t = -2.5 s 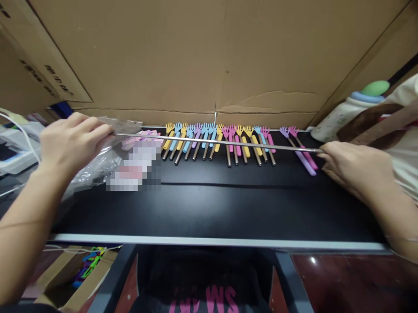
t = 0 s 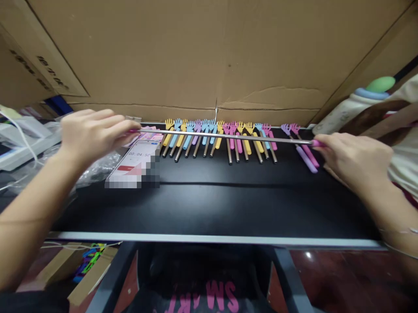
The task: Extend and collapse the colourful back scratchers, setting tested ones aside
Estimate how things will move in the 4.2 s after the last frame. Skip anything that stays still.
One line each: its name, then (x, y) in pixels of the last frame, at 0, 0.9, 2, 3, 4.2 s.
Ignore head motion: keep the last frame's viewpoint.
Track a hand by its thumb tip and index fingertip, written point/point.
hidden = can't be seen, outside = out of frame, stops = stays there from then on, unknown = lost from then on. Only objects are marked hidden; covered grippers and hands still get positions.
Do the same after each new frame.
pink telescopic back scratcher: (227, 136) (223, 142) (222, 142) (214, 144) (232, 151)
left hand: (140, 133)/(136, 131) (110, 139)/(111, 136) (84, 133)/(76, 123) (80, 129)/(60, 119) (155, 153)/(153, 141)
right hand: (311, 145)/(314, 142) (335, 152)/(333, 148) (364, 145)/(383, 139) (361, 142)/(359, 132) (309, 152)/(301, 142)

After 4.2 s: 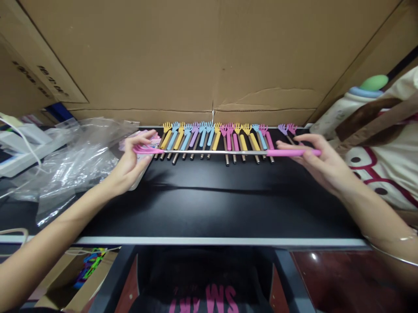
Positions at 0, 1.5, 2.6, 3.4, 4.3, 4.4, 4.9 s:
pink telescopic back scratcher: (227, 152) (235, 165) (233, 149) (229, 153) (238, 173) (239, 172) (225, 145)
left hand: (151, 156)/(149, 144) (199, 165)/(201, 162) (143, 142)/(142, 151) (111, 150)/(107, 156) (211, 166)/(205, 172) (207, 165)/(198, 168) (106, 136)/(98, 147)
right hand: (303, 152)/(295, 141) (250, 168)/(253, 167) (304, 151)/(307, 157) unknown

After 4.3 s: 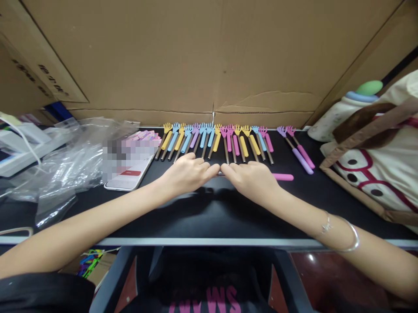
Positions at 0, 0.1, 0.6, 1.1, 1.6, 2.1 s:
pink telescopic back scratcher: (238, 175) (240, 174) (226, 147) (225, 151) (232, 158) (246, 177)
left hand: (212, 168)/(206, 174) (208, 166)/(199, 170) (107, 137)/(99, 148) (118, 146)/(110, 148) (152, 154)/(147, 158) (223, 177)/(211, 180)
right hand: (230, 169)/(231, 176) (236, 167)/(238, 173) (322, 156)/(325, 151) (310, 159)/(315, 159) (282, 160)/(281, 162) (238, 176)/(234, 181)

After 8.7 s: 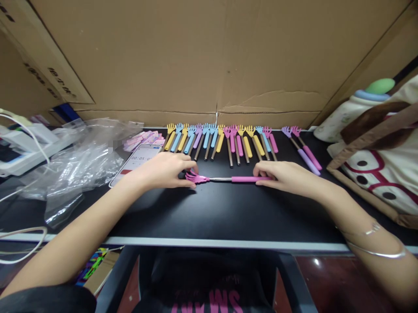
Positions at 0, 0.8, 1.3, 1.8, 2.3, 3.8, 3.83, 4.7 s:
right hand: (259, 182)/(260, 179) (257, 184)/(261, 181) (256, 186)/(264, 182) (256, 188)/(266, 184) (258, 189)/(265, 184) stops

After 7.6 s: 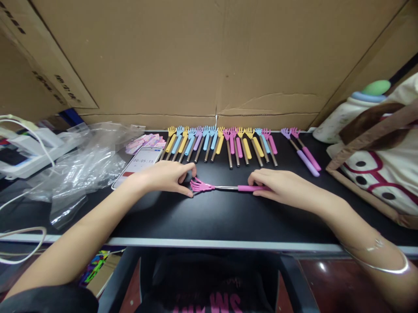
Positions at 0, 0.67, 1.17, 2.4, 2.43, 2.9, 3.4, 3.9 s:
pink telescopic back scratcher: (234, 188) (290, 196) (297, 195) (300, 147) (300, 147) (295, 148) (288, 149) (291, 148)
right hand: (254, 191)/(254, 189) (316, 209)/(313, 203) (323, 207)/(319, 201) (310, 152)/(306, 148) (309, 152)/(306, 149) (298, 154)/(300, 152) (289, 154)/(289, 152) (290, 154)/(291, 152)

